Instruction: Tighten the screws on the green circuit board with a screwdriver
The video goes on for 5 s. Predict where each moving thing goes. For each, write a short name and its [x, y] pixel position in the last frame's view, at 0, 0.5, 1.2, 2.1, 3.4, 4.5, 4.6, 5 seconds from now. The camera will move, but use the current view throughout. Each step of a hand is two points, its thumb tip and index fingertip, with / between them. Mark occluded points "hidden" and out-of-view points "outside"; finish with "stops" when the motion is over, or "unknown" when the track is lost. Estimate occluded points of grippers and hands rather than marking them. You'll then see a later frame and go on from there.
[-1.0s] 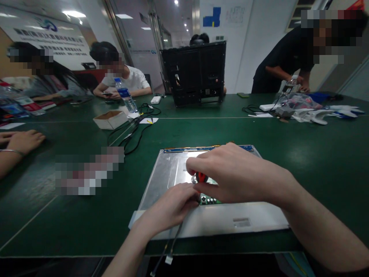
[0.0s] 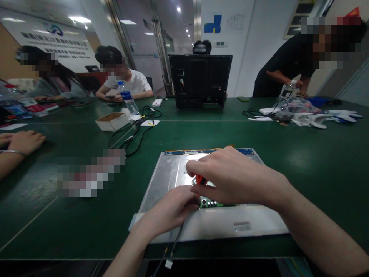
orange and black screwdriver: [200, 181] [209, 172] [257, 144] [266, 140] [265, 142] [261, 153] [254, 152] [239, 147]
right hand: [196, 187]/[200, 182] [206, 179]/[207, 172] [254, 143]/[256, 142] [265, 140]/[266, 139] [264, 143]/[266, 139] [256, 146]/[259, 141] [248, 146]/[252, 140] [230, 142]/[233, 139]

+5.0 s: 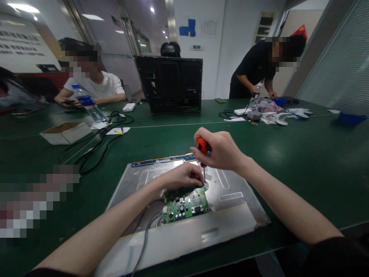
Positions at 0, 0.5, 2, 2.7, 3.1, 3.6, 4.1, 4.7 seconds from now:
orange and black screwdriver: [203, 155] [205, 156] [205, 160] [205, 164] [207, 161] [206, 162] stops
right hand: [193, 150]/[196, 146] [196, 154]/[200, 148] [203, 163]/[200, 157] [206, 166]/[201, 162] [205, 167]/[203, 158] [204, 169]/[199, 158] [201, 167]/[199, 158] [201, 171]/[201, 164]

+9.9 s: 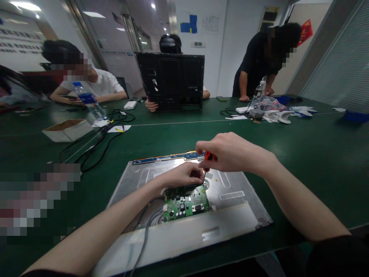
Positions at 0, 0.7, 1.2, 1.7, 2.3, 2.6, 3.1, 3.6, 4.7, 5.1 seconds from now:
right hand: [203, 164]/[202, 158] [210, 164]/[205, 158] [205, 166]/[203, 159] [206, 167]/[204, 160] [209, 164]/[204, 158] [201, 165]/[206, 156] [202, 164]/[204, 158] [202, 166]/[207, 160] [202, 160]/[207, 156] [207, 164]/[200, 157]

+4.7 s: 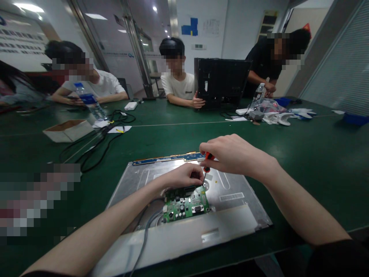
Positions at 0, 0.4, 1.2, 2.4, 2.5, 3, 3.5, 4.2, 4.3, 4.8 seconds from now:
right hand: [202, 162]/[207, 158] [207, 166]/[200, 158] [201, 168]/[202, 160] [202, 165]/[204, 162] [204, 167]/[201, 162] [201, 169]/[205, 160] [207, 168]/[204, 162] [205, 170]/[202, 161] [203, 171]/[201, 161] [205, 169]/[201, 162]

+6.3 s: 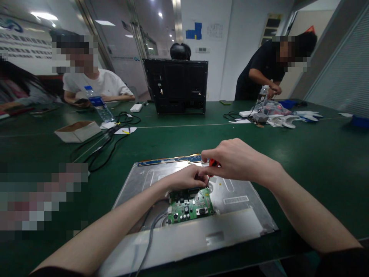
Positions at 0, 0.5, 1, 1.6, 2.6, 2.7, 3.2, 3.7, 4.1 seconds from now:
right hand: [204, 170]/[210, 165] [203, 173]/[208, 166] [209, 176]/[204, 165] [211, 174]/[205, 165] [206, 168]/[207, 164] [209, 172]/[204, 164] [206, 166]/[207, 162] [209, 168]/[206, 161] [210, 170]/[205, 163]

